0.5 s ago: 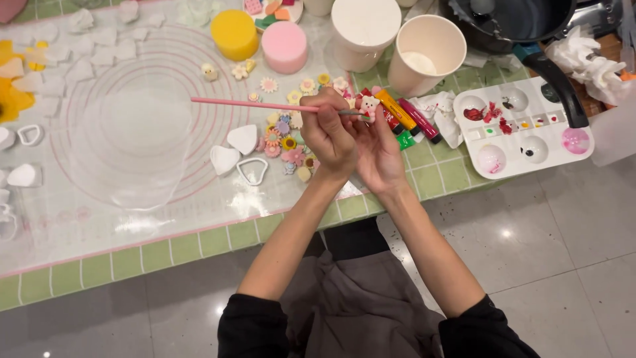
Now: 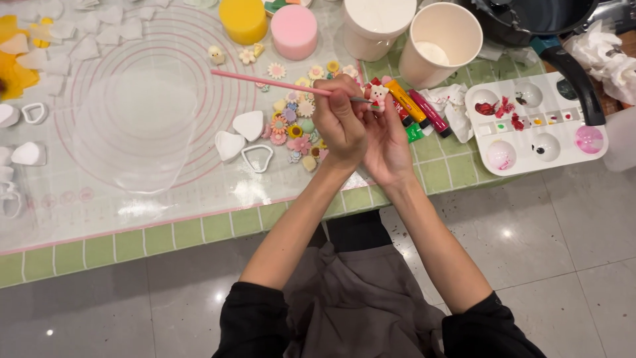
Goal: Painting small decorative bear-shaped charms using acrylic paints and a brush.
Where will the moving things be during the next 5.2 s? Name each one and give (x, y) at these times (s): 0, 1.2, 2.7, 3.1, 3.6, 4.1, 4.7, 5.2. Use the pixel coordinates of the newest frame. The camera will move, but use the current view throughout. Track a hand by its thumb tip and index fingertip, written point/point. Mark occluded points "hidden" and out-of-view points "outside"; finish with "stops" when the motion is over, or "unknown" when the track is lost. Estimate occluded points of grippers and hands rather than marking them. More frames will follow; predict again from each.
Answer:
pink paintbrush: (294, 87) (306, 94) (311, 98) (307, 99) (315, 101) (303, 101) (325, 70) (419, 90)
small white and pink bear charm: (378, 96) (379, 96) (380, 97) (380, 97) (380, 97) (381, 98) (449, 119) (498, 134)
left hand: (339, 91)/(349, 95) (351, 96)/(358, 96) (356, 97)/(359, 98) (351, 99)/(357, 99) (358, 100)/(361, 99) (348, 103)/(356, 100) (364, 69)/(371, 68) (440, 98)/(440, 98)
right hand: (393, 97)/(369, 90) (394, 99)/(371, 89) (395, 100)/(375, 92) (396, 99)/(375, 91) (395, 100)/(373, 91) (396, 100)/(375, 93) (467, 120)/(445, 113) (509, 142)/(493, 132)

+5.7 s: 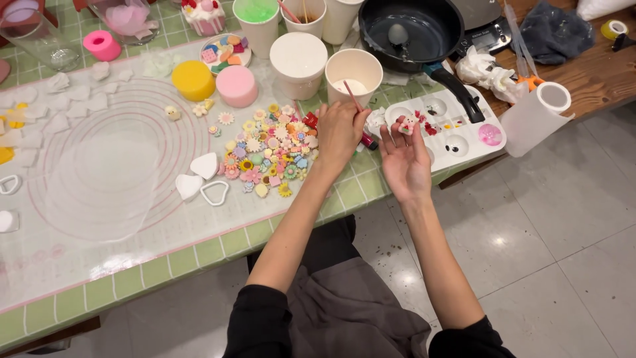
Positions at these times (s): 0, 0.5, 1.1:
small white and pink bear charm: (407, 124) (395, 101) (392, 102)
left hand: (369, 110)/(361, 115) (359, 123)/(362, 124) (359, 109)/(353, 111)
right hand: (420, 126)/(404, 123) (406, 104)/(391, 100) (403, 104)/(387, 99)

